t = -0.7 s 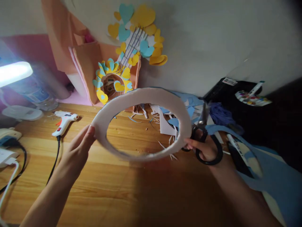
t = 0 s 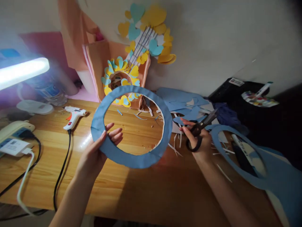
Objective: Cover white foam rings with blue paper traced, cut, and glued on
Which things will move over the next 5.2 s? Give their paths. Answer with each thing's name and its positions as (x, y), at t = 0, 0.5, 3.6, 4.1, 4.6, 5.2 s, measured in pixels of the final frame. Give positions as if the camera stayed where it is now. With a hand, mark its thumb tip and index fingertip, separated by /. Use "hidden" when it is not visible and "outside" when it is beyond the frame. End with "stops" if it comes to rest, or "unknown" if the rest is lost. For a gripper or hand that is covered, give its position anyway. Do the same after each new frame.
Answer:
white foam ring with one blue-covered side: (132, 127) (138, 121) (138, 131) (139, 137) (139, 142) (140, 146)
black-handled scissors: (198, 131) (184, 148) (201, 135) (206, 141) (217, 148) (217, 148)
left hand: (107, 132)/(111, 125) (120, 143)/(122, 134) (133, 158)/(129, 170) unknown
right hand: (184, 127)/(183, 123) (168, 145)/(171, 149) (194, 126)/(188, 134) (205, 145)/(206, 147) (217, 141)/(197, 143) (196, 136)/(193, 131)

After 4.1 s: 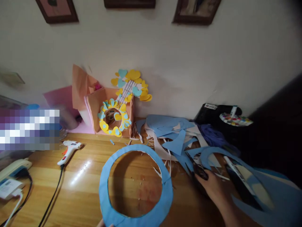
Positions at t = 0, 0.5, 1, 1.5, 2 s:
white foam ring with one blue-covered side: (126, 169) (128, 174) (130, 179) (128, 181) (127, 182)
black-handled scissors: (197, 168) (203, 176) stops
blue paper ring with white back: (231, 177) (231, 177) (231, 177) (231, 177) (250, 175)
right hand: (197, 173)/(199, 176) (197, 169)/(183, 172) (181, 164)/(179, 158) outside outside

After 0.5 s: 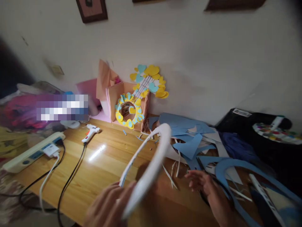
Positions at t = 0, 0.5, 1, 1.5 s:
white foam ring with one blue-covered side: (135, 162) (136, 166) (135, 167) (133, 168)
blue paper ring with white back: (255, 195) (255, 195) (255, 195) (278, 199)
right hand: (206, 173)/(190, 173) (189, 165)/(188, 160) outside outside

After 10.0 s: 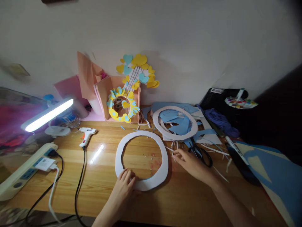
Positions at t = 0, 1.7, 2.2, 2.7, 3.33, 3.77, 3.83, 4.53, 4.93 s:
white foam ring with one blue-covered side: (142, 160) (159, 157) stops
blue paper sheet: (281, 180) (281, 180) (281, 180) outside outside outside outside outside outside
right hand: (173, 158)/(172, 158) outside/(295, 205) (280, 198)/(275, 201) outside outside outside outside outside outside

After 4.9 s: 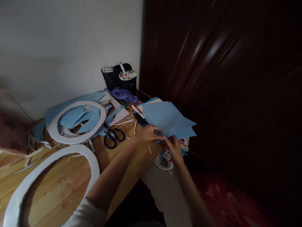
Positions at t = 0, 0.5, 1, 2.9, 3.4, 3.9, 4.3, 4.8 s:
white foam ring with one blue-covered side: (53, 190) (53, 190) (53, 190) hidden hidden hidden outside outside
blue paper sheet: (186, 132) (186, 132) (170, 130) hidden (37, 226) outside outside outside
blue paper sheet: (168, 119) (167, 117) (166, 108) (121, 131) stops
left hand: (165, 139)/(163, 133) (162, 134)/(161, 133) (152, 116)/(154, 114) unknown
right hand: (165, 136)/(165, 132) (165, 135)/(165, 131) (171, 141)/(187, 134) unknown

